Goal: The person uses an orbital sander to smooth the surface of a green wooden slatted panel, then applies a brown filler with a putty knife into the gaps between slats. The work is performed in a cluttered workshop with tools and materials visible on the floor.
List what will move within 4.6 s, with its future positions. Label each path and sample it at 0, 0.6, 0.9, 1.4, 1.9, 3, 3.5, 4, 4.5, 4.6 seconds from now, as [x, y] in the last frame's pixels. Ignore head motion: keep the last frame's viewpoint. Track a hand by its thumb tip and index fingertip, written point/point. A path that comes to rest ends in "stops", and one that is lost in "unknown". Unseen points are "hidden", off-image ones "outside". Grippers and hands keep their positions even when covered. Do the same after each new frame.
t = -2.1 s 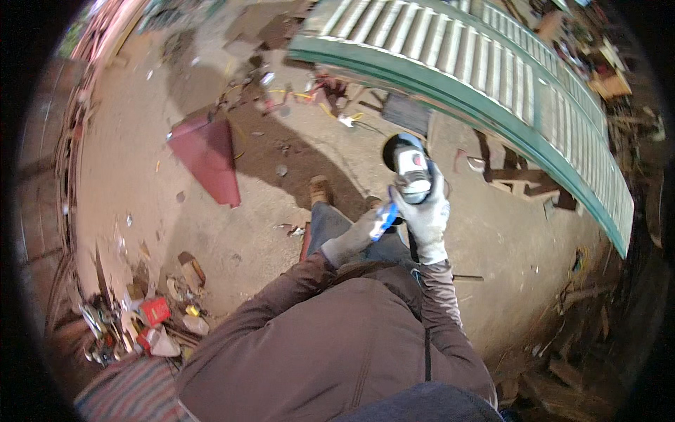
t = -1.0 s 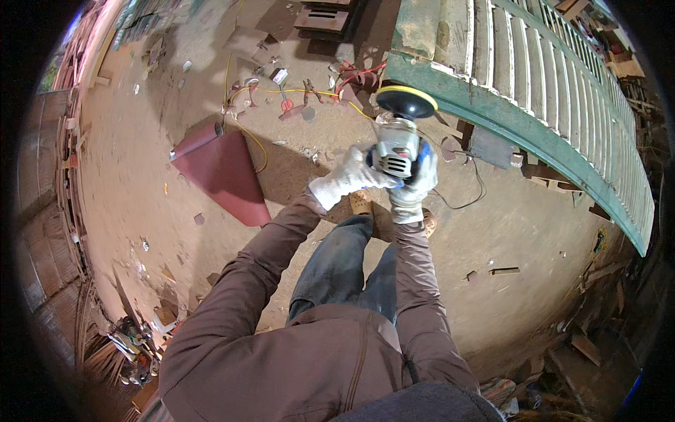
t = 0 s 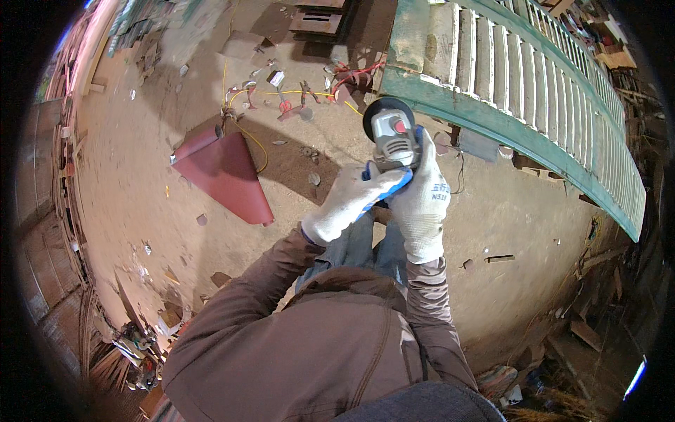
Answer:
corded sander with black and yellow disc: [393, 141] [379, 146] [396, 149] [426, 159] [442, 171] [521, 212] [566, 207] [585, 222] [541, 199] [544, 202]
left hand: [403, 178]/[403, 177] [388, 184]/[389, 181] [400, 187]/[400, 186] [424, 201]/[421, 193] [427, 209]/[419, 195] [504, 237]/[493, 229] [559, 230]/[553, 231] [573, 242]/[567, 237] [532, 225]/[528, 215] [534, 226]/[531, 216]
right hand: [381, 166]/[428, 131] [375, 175]/[413, 138] [381, 178]/[425, 141] [405, 180]/[451, 153] [417, 182]/[462, 166] [512, 222]/[539, 217] [559, 223]/[578, 205] [580, 228]/[593, 223] [539, 213]/[560, 199] [542, 212]/[563, 203]

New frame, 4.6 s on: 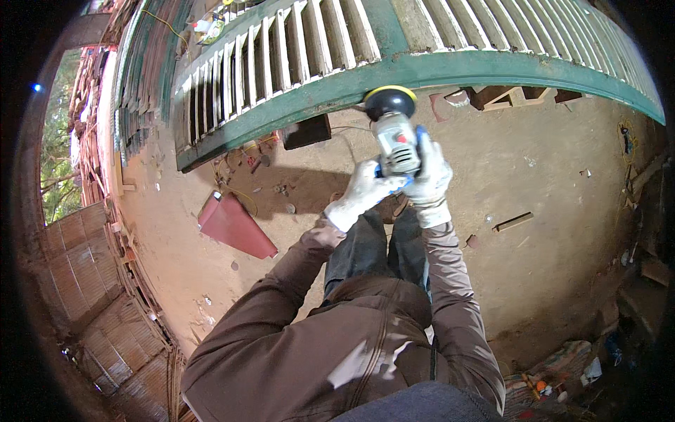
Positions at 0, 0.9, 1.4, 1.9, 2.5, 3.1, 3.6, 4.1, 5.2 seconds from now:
corded sander with black and yellow disc: [397, 142] [455, 135] [492, 167] [462, 105] [442, 79] [452, 83] [454, 91] [445, 95] [238, 63]
left hand: [405, 181]/[403, 169] [448, 175]/[436, 164] [456, 235]/[456, 213] [468, 130]/[480, 161] [438, 77]/[463, 124] [457, 87]/[482, 119] [460, 103]/[483, 139] [456, 110]/[484, 133] [188, 143]/[174, 137]
right hand: [394, 159]/[421, 127] [433, 149]/[476, 129] [476, 171]/[512, 152] [447, 128]/[483, 85] [435, 96]/[470, 65] [445, 100]/[476, 72] [440, 112]/[476, 80] [437, 116]/[458, 70] [223, 83]/[250, 44]

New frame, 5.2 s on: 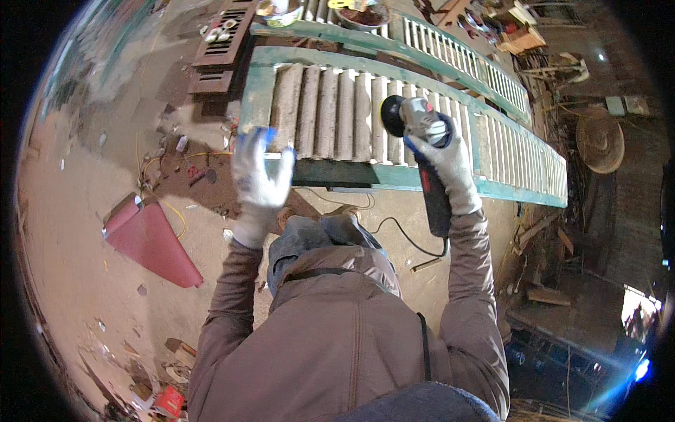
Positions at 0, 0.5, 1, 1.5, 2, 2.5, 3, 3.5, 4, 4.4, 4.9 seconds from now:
corded sander with black and yellow disc: [423, 132] [481, 105] [447, 89] [385, 62] [318, 45] [340, 52] [397, 68] [443, 84] [477, 101] [483, 109] [483, 109]
left hand: [289, 153]/[269, 132] [261, 132]/[230, 114] [259, 133]/[230, 115] [269, 131]/[237, 113] [270, 133]/[240, 114] [266, 133]/[235, 115] [262, 131]/[233, 112] [253, 134]/[227, 115] [245, 135]/[218, 117] stops
right hand: [409, 139]/[427, 119] [472, 101]/[483, 94] [440, 91]/[448, 76] [377, 68]/[387, 47] [306, 56]/[321, 26] [332, 62]/[350, 31] [388, 74]/[404, 52] [437, 90]/[451, 72] [472, 105]/[480, 95] stops

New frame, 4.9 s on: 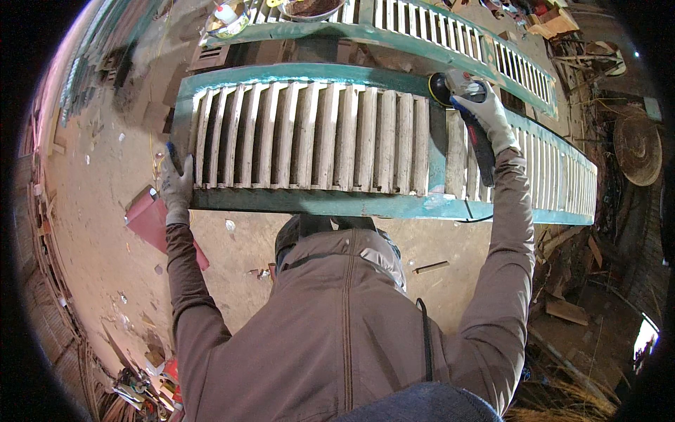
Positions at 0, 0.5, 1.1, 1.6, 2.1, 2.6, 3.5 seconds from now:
corded sander with black and yellow disc: [466, 97] [481, 93] [500, 286] [523, 328] [541, 308] [562, 247] [561, 230]
left hand: [188, 156]/[167, 145] [190, 153]/[168, 142] [252, 140]/[231, 114] [460, 161]/[452, 128] [444, 155]/[447, 128] [526, 241]/[527, 236] [567, 241]/[557, 250]
right hand: [451, 98]/[469, 82] [469, 89]/[491, 81] [500, 285]/[516, 278] [522, 328]/[532, 327] [537, 310]/[549, 307] [557, 252]/[566, 243] [557, 238]/[567, 224]

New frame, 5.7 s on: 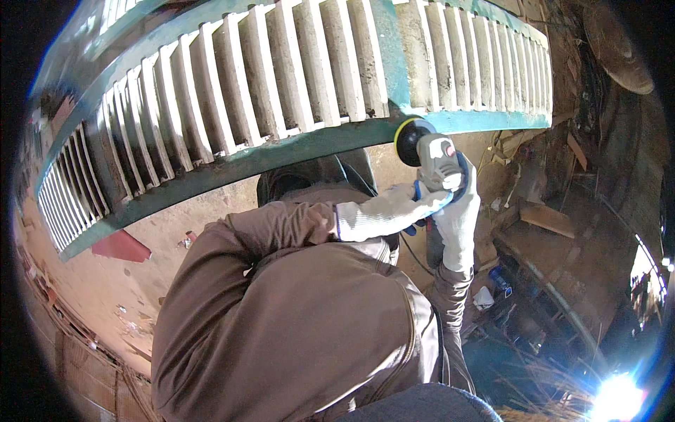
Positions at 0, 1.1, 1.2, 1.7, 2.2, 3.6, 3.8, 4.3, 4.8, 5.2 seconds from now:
corded sander with black and yellow disc: [437, 165] [480, 157] [492, 155] [543, 149] [518, 143] [565, 83] [531, 32] outside outside outside
left hand: [445, 195]/[427, 210] [487, 180]/[471, 193] [502, 179]/[484, 190] [554, 167]/[540, 174] [527, 163]/[516, 171] [521, 177]/[500, 171] [492, 154]/[479, 144] [397, 176]/[387, 165] [433, 197]/[437, 180] [441, 186]/[441, 178]
right hand: [420, 182]/[457, 153] [467, 169]/[495, 149] [481, 166]/[506, 147] [536, 154]/[550, 144] [515, 159]/[528, 135] [568, 86]/[573, 78] [530, 35]/[533, 19] outside outside outside

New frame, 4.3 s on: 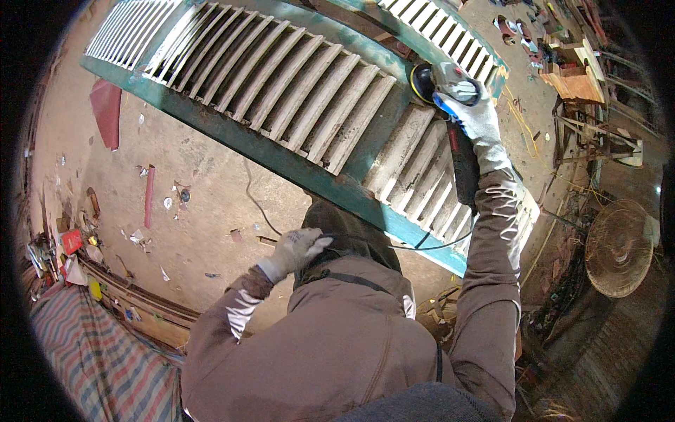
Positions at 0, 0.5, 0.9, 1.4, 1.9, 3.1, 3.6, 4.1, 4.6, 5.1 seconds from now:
corded sander with black and yellow disc: [451, 93] [440, 87] [437, 88] [485, 129] [518, 180] [536, 211] [536, 226] [529, 245] [531, 240] [534, 235]
left hand: [322, 248]/[322, 235] [335, 275]/[347, 261] [345, 265]/[349, 258] [337, 271]/[358, 260] [383, 276]/[404, 271] [416, 276]/[425, 271] [414, 272]/[419, 269] [412, 277]/[423, 276] [418, 273]/[429, 270] [421, 274]/[428, 269]
right hand: [437, 99]/[462, 82] [422, 94]/[451, 75] [420, 98]/[450, 76] [473, 129]/[498, 122] [509, 180]/[528, 179] [532, 207]/[542, 209] [533, 222]/[541, 226] [524, 244]/[533, 246] unknown

